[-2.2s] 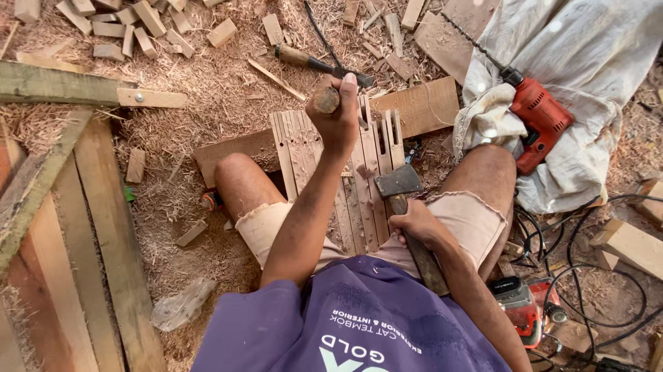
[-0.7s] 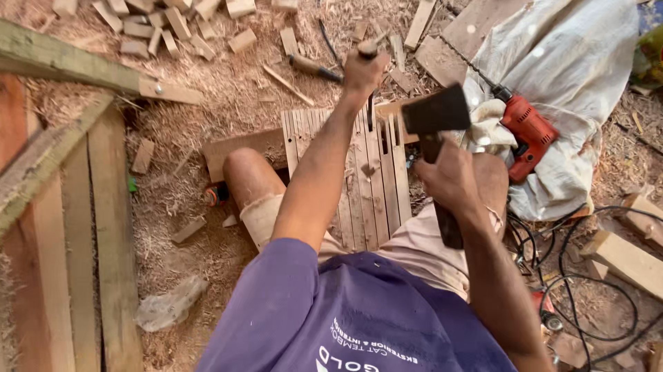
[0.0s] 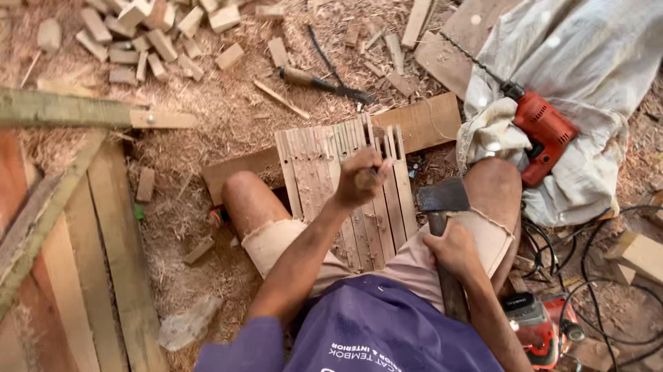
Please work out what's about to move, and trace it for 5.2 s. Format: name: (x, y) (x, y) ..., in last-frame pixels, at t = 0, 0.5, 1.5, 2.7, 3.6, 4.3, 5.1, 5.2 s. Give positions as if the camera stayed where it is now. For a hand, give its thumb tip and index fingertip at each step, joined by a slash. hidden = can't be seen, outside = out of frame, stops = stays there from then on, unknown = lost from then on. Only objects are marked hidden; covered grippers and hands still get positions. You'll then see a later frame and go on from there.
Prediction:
wooden-handled chisel with narrow blade: (369, 176) (289, 105) (360, 92) (377, 119) hidden hidden (360, 68) (362, 74)
hatchet with dark wooden handle: (442, 229) (433, 233) (438, 228) (429, 134) (403, 135) (407, 127) (445, 13) (411, 41)
left hand: (383, 149)/(379, 158) (319, 84)/(326, 104) (381, 79)/(378, 93) (398, 98)/(397, 99) (399, 115)/(395, 121) (387, 72)/(385, 83) (374, 20)/(371, 35) (378, 48)/(377, 61)
right hand: (426, 237)/(434, 252) (418, 240)/(426, 252) (423, 235)/(429, 246) (416, 152)/(433, 127) (396, 141)/(408, 123) (403, 143)/(407, 97) (410, 10)/outside (389, 36)/(401, 19)

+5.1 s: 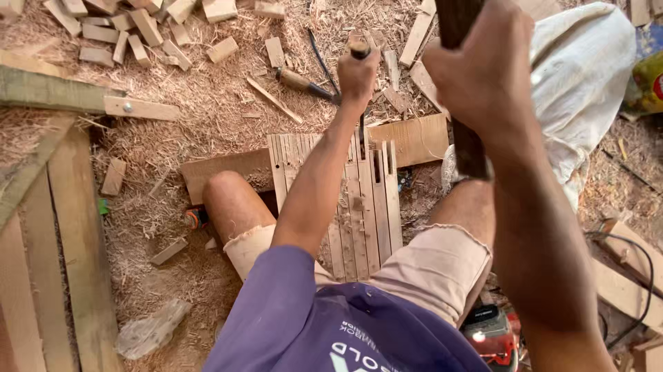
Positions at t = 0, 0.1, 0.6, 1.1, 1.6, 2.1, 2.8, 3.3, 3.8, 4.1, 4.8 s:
wooden-handled chisel with narrow blade: (360, 83) (362, 89) (361, 87) (357, 94) (364, 122) (338, 109) (360, 107) (375, 105) (373, 114) (361, 82) (362, 95)
hatchet with dark wooden handle: (462, 52) (421, 69) (412, 57) (431, 211) (403, 252) (402, 245) (400, 138) (446, 108) (446, 120) (504, 111) (478, 68)
left hand: (380, 39)/(375, 53) (381, 66)/(378, 79) (380, 55)/(376, 75) (367, 53)/(370, 62) (381, 96)/(379, 109) (356, 91)/(356, 106) (394, 101)/(390, 110) (397, 96)/(394, 103) (408, 112)/(400, 116) (386, 48)/(381, 73) (384, 71)/(383, 85)
right hand: (430, 44)/(443, 28) (401, 62)/(413, 47) (388, 49)/(400, 12) (412, 217)/(419, 219) (388, 261)/(392, 261) (388, 252)/(393, 249) (398, 144)/(416, 134) (408, 143)/(423, 128) (429, 117)/(443, 99) (446, 128)/(482, 105) (429, 88)/(444, 67)

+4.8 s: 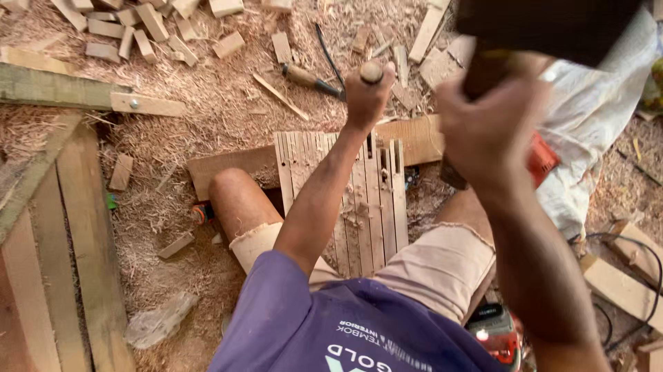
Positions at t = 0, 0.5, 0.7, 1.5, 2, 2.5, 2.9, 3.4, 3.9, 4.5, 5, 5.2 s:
wooden-handled chisel with narrow blade: (371, 91) (371, 86) (372, 114) (365, 92) (340, 110) (356, 88) (348, 74) (355, 78) (358, 93) (362, 67) (357, 83) (359, 89)
hatchet with dark wooden handle: (493, 67) (463, 57) (404, 103) (451, 119) (421, 258) (410, 252) (409, 260) (413, 270) (412, 265) (423, 33) (370, 21) (409, 54)
left hand: (394, 66)/(392, 80) (393, 59)/(390, 70) (390, 86)/(389, 88) (378, 40)/(377, 50) (360, 81)/(352, 97) (373, 68)/(371, 81) (363, 36)/(363, 48) (377, 48)/(378, 60) (374, 65)/(376, 74) (383, 15)/(379, 29) (371, 27)/(367, 44) (373, 40)/(369, 60)
right hand: (441, 87)/(458, 66) (431, 81)/(454, 74) (406, 124)/(416, 101) (432, 139)/(438, 133) (406, 264)/(410, 265) (395, 259)/(400, 265) (398, 271)/(403, 270) (400, 280)/(404, 279) (400, 274)/(405, 270) (393, 10)/(400, 16) (378, 36)/(386, 37) (378, 46)/(386, 48)

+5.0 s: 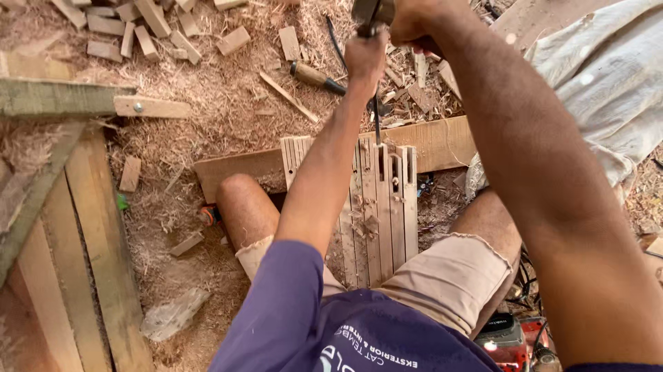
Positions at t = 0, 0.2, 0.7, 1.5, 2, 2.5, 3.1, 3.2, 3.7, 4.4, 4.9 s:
wooden-handled chisel with narrow blade: (372, 81) (374, 86) (380, 110) (380, 119) (366, 140) (366, 158) (390, 135) (389, 132) (385, 141) (376, 132) (379, 98)
hatchet with dark wooden handle: (388, 14) (430, 52) (404, 49) (406, 69) (534, 263) (525, 273) (622, 334) (607, 316) (427, 150) (506, 176) (535, 132)
left hand: (389, 19)/(384, 39) (391, 33)/(386, 55) (400, 61)/(396, 73) (403, 87)/(400, 101) (391, 124)/(392, 136) (393, 145)/(393, 157) (410, 120)/(409, 127) (410, 119)/(409, 125) (407, 123)/(403, 130) (395, 97)/(393, 113) (405, 61)/(402, 75)
right hand: (397, 31)/(405, 33) (396, 42)/(405, 45) (412, 60)/(421, 61) (417, 98)/(422, 83) (507, 263)/(515, 266) (492, 271)/(505, 267) (543, 298)/(590, 290) (541, 289)/(580, 286) (427, 164)/(437, 148) (480, 185)/(485, 183) (508, 93)/(518, 71)

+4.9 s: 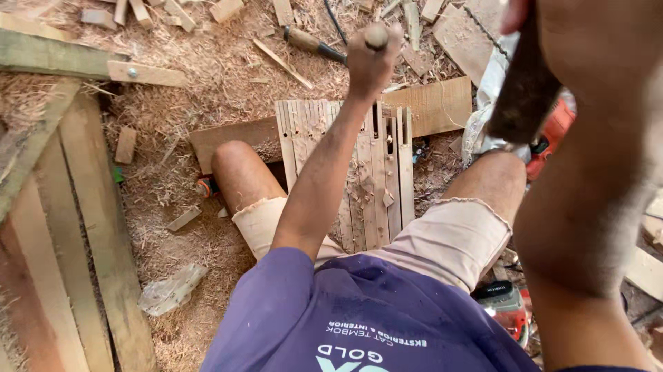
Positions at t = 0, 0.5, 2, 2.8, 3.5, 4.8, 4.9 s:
wooden-handled chisel with narrow blade: (375, 62) hidden (374, 73) (347, 112) (392, 121) (384, 184) (381, 184)
hatchet with dark wooden handle: (528, 67) (491, 70) (493, 98) (484, 233) (475, 178) (455, 227) (460, 236)
right hand: (500, 26)/(510, 4) (446, 21)/(453, 17) (469, 126)/(474, 121) (458, 239)/(465, 242) (439, 193)/(455, 181) (441, 235)/(446, 238) (441, 237)/(446, 236)

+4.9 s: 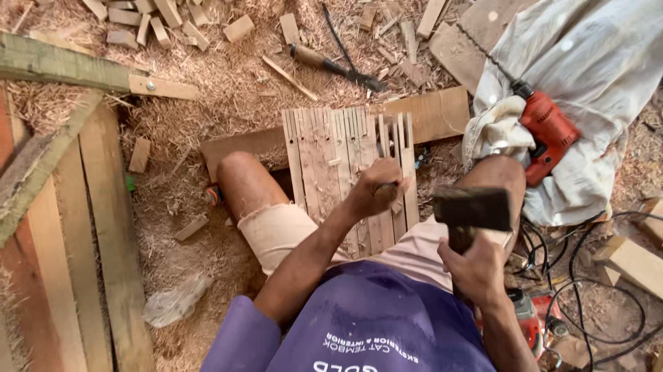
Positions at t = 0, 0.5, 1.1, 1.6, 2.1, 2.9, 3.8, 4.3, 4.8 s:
wooden-handled chisel with narrow blade: (385, 190) (392, 154) (375, 189) (371, 187) (385, 160) (351, 96) (381, 98) (379, 74) (378, 79)
hatchet with dark wooden handle: (464, 238) (458, 208) (481, 249) (480, 242) (498, 263) (498, 252) (500, 98) (452, 40) (447, 33)
left hand: (405, 177)/(391, 186) (410, 148)/(399, 159) (396, 144)/(385, 160) (393, 182)/(391, 190) (404, 152)/(398, 164) (378, 85)/(376, 102) (401, 82)/(399, 94) (396, 26)/(396, 41) (397, 38)/(394, 53)
right hand: (445, 238)/(450, 238) (440, 219)/(453, 210) (462, 255)/(464, 265) (460, 251)/(463, 259) (440, 230)/(453, 231) (476, 257)/(479, 264) (456, 112)/(470, 110) (428, 57)/(445, 31) (421, 35)/(434, 20)

